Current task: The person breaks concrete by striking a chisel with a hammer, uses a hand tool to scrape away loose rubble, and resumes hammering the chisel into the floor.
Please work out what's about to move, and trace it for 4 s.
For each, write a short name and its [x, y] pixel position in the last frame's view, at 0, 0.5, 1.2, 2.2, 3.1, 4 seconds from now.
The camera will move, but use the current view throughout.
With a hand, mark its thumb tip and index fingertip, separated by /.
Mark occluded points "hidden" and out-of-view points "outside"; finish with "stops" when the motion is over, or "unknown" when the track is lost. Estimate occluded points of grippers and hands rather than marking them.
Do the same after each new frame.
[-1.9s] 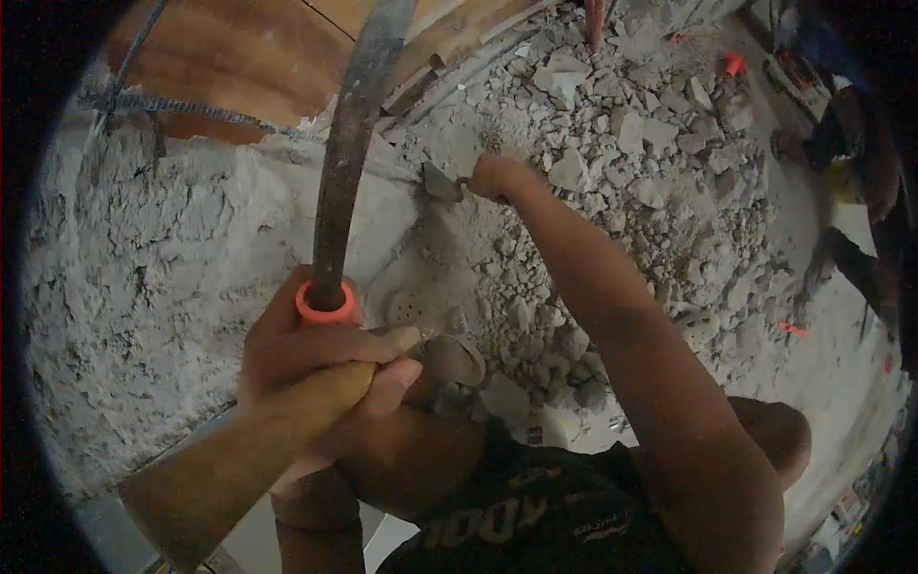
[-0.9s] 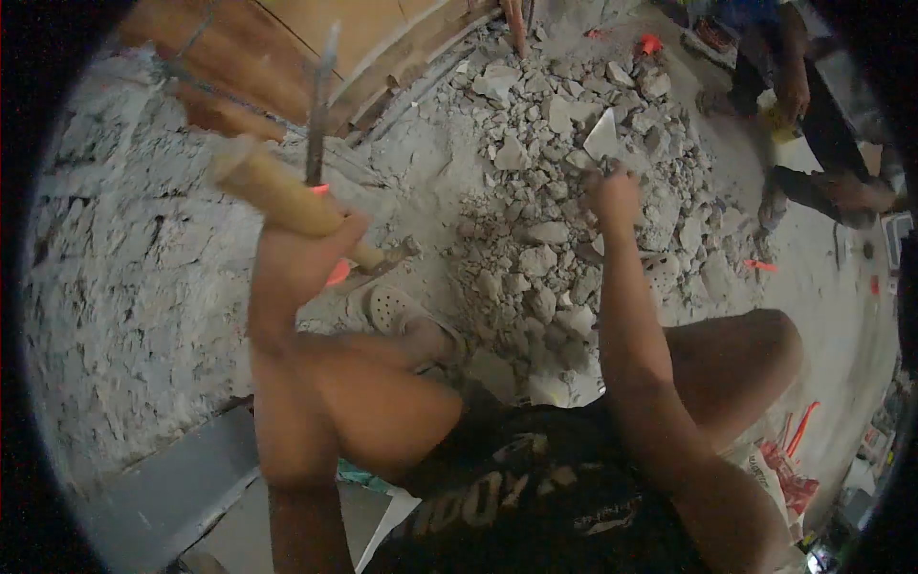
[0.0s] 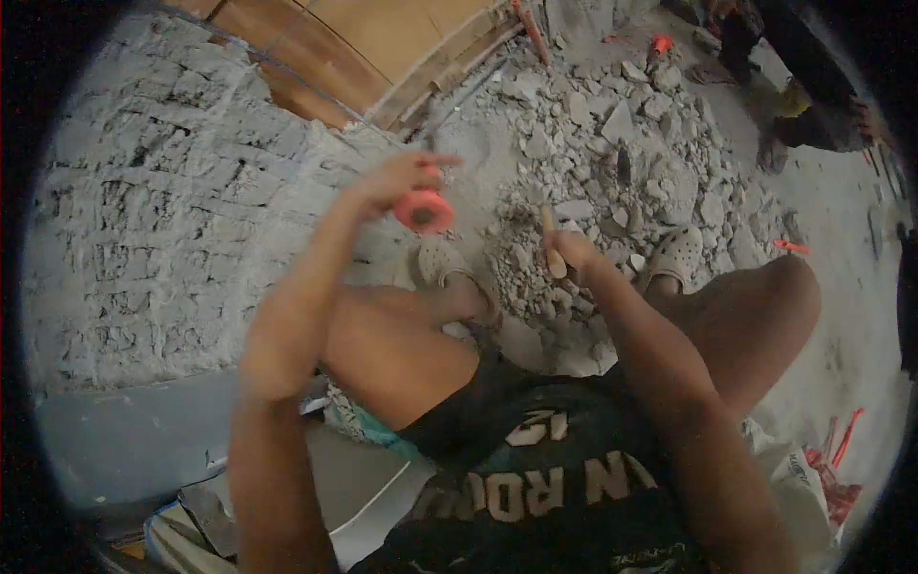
steel chisel with orange hand guard: [425, 194] [412, 86] [479, 154] [443, 137] [416, 114] [406, 116]
claw hammer with wooden handle: [549, 234] [543, 201] [533, 204] [493, 141] [442, 27] [428, 70]
left hand: [440, 195]/[461, 173] [399, 76]/[431, 84] [478, 155]/[475, 145] [456, 133]/[445, 126] [423, 107]/[414, 104] [415, 110]/[406, 105]
right hand: [546, 247]/[547, 250] [543, 216]/[550, 224] [528, 212]/[530, 211] [488, 149]/[494, 155] [437, 54]/[433, 59] [426, 74]/[438, 80]

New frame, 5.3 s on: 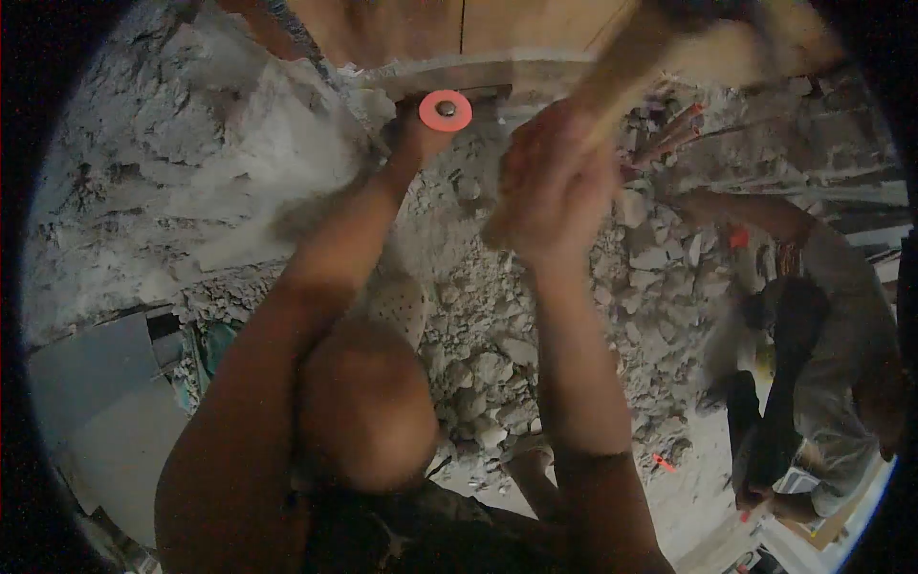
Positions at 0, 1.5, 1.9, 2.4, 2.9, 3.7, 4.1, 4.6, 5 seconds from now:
steel chisel with orange hand guard: [440, 113] [487, 237] [472, 253] [488, 204] [468, 217] [477, 239] [474, 183] [481, 195] [481, 222]
claw hammer with wooden handle: [610, 93] [588, 281] [574, 271] [588, 268] [565, 274] [588, 282] [594, 285] [578, 280] [574, 278]
left hand: [451, 115]/[450, 99] [496, 261]/[506, 247] [491, 265]/[492, 243] [499, 228]/[508, 195] [473, 233]/[485, 201] [481, 261]/[499, 227] [482, 201]/[489, 170] [491, 212]/[500, 183] [486, 245]/[502, 209]
right hand: [543, 125]/[523, 133] [585, 291]/[563, 301] [570, 285]/[546, 300] [580, 287]/[557, 300] [556, 299]/[533, 309] [582, 308]/[554, 314] [586, 308]/[557, 314] [572, 306]/[543, 313] [561, 303]/[544, 310]

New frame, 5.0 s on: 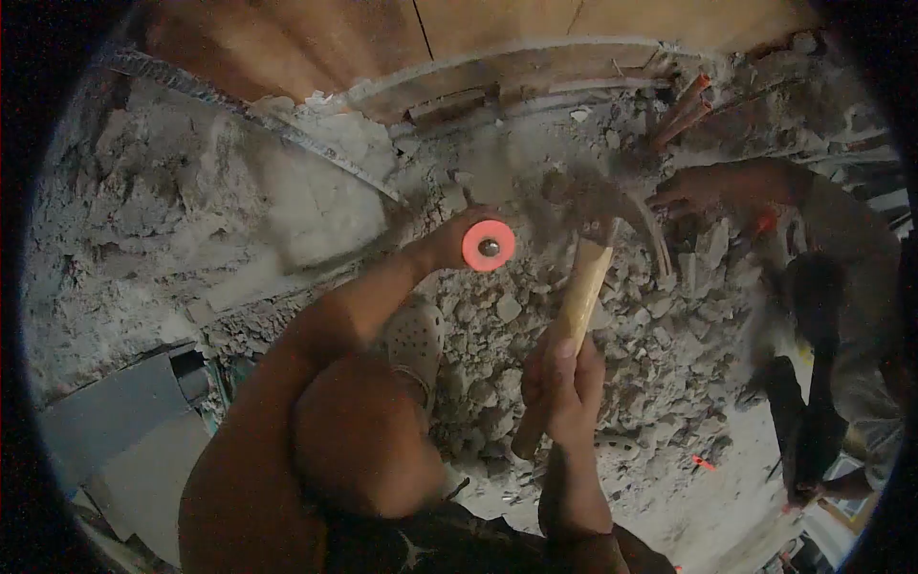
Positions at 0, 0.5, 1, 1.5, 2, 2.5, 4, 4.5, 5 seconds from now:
steel chisel with orange hand guard: [483, 237] [494, 229] [504, 202] [501, 211] [524, 236] [498, 225] [502, 227] [494, 228] [459, 215]
claw hammer with wooden handle: [578, 301] [582, 299] [587, 301] [589, 301] [600, 301] [608, 304] [602, 298] [595, 292] [588, 286]
left hand: [492, 261]/[505, 221] [503, 250]/[514, 220] [508, 217]/[523, 187] [511, 233]/[524, 207] [528, 256]/[547, 238] [502, 240]/[518, 219] [515, 243]/[523, 220] [507, 252]/[519, 221] [471, 220]/[478, 198]
right hand: [564, 334]/[547, 340] [575, 337]/[543, 341] [580, 329]/[556, 333] [583, 326]/[558, 333] [594, 323]/[572, 331] [594, 321]/[579, 328] [599, 309]/[575, 321] unknown

